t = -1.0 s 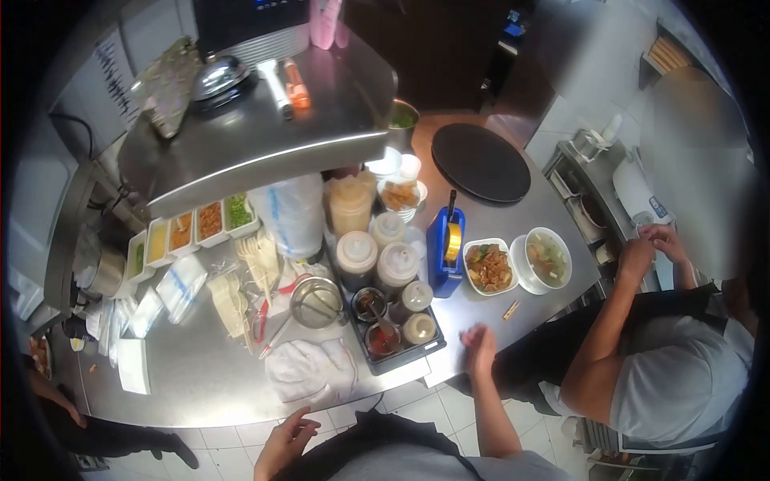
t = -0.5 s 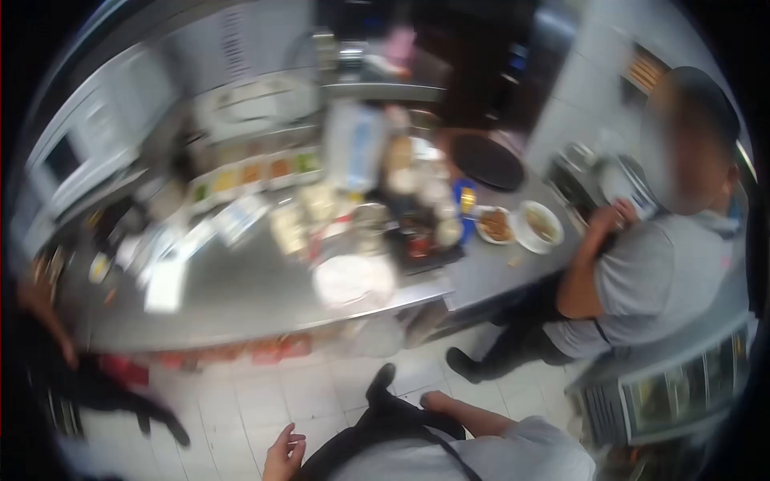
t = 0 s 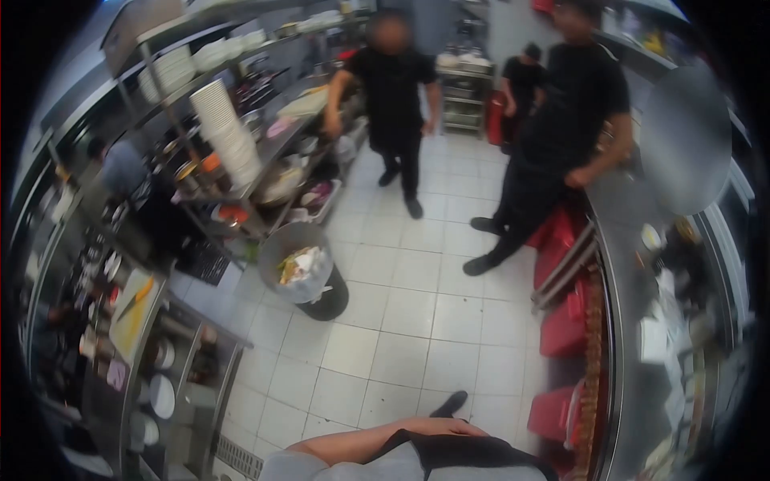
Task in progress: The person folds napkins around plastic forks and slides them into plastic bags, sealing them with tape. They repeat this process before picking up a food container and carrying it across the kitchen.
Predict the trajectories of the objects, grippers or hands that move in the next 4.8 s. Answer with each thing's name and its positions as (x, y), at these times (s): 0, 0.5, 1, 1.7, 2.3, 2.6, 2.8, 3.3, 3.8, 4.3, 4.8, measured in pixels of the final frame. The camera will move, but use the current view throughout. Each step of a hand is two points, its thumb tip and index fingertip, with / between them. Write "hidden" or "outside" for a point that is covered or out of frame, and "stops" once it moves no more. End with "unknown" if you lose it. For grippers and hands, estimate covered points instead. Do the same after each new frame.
left hand: (474, 438)/(489, 436) (401, 361)/(409, 363) (341, 374)/(345, 375) (314, 306)/(313, 307) (264, 274)/(261, 276) (286, 288)/(287, 291) (294, 271)/(296, 276) (314, 275)/(316, 282) (334, 279)/(336, 285) (335, 278)/(338, 282) (319, 270)/(324, 276)
right hand: (461, 427)/(463, 426) (499, 317)/(500, 316) (405, 278)/(404, 277) (294, 148)/(292, 148) (281, 80)/(278, 85) (223, 54)/(222, 52) (205, 43)/(207, 35) (196, 49)/(199, 48) (191, 56)/(192, 53) (188, 60)/(192, 59) (212, 51)/(215, 50)

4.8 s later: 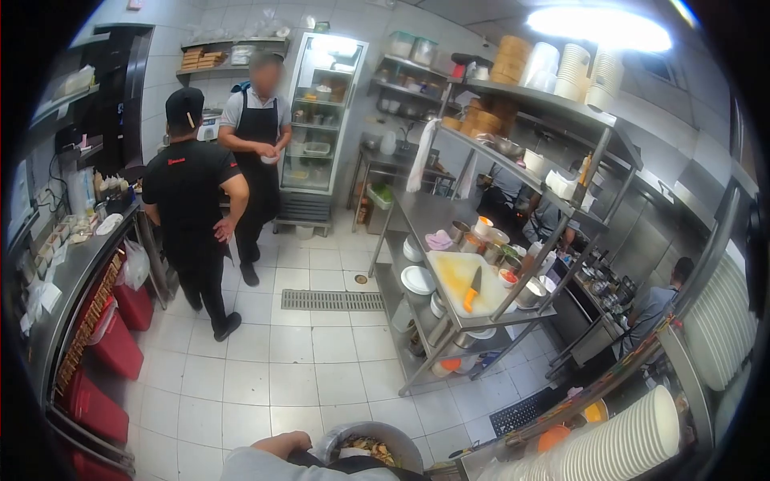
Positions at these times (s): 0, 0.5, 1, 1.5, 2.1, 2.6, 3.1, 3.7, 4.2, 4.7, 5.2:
white square plate: hidden hidden hidden hidden hidden hidden hidden (208, 250) (153, 233) (149, 207) (167, 144)
left hand: (310, 449)/(306, 449) (301, 447)/(301, 445) (311, 453)/(312, 450) (310, 452)/(312, 449) (312, 454)/(311, 452) (305, 477)/(306, 475) (274, 396)/(278, 394) (192, 264)/(211, 273) (147, 244)/(150, 245) (125, 200)/(129, 204) (129, 186)/(130, 190)

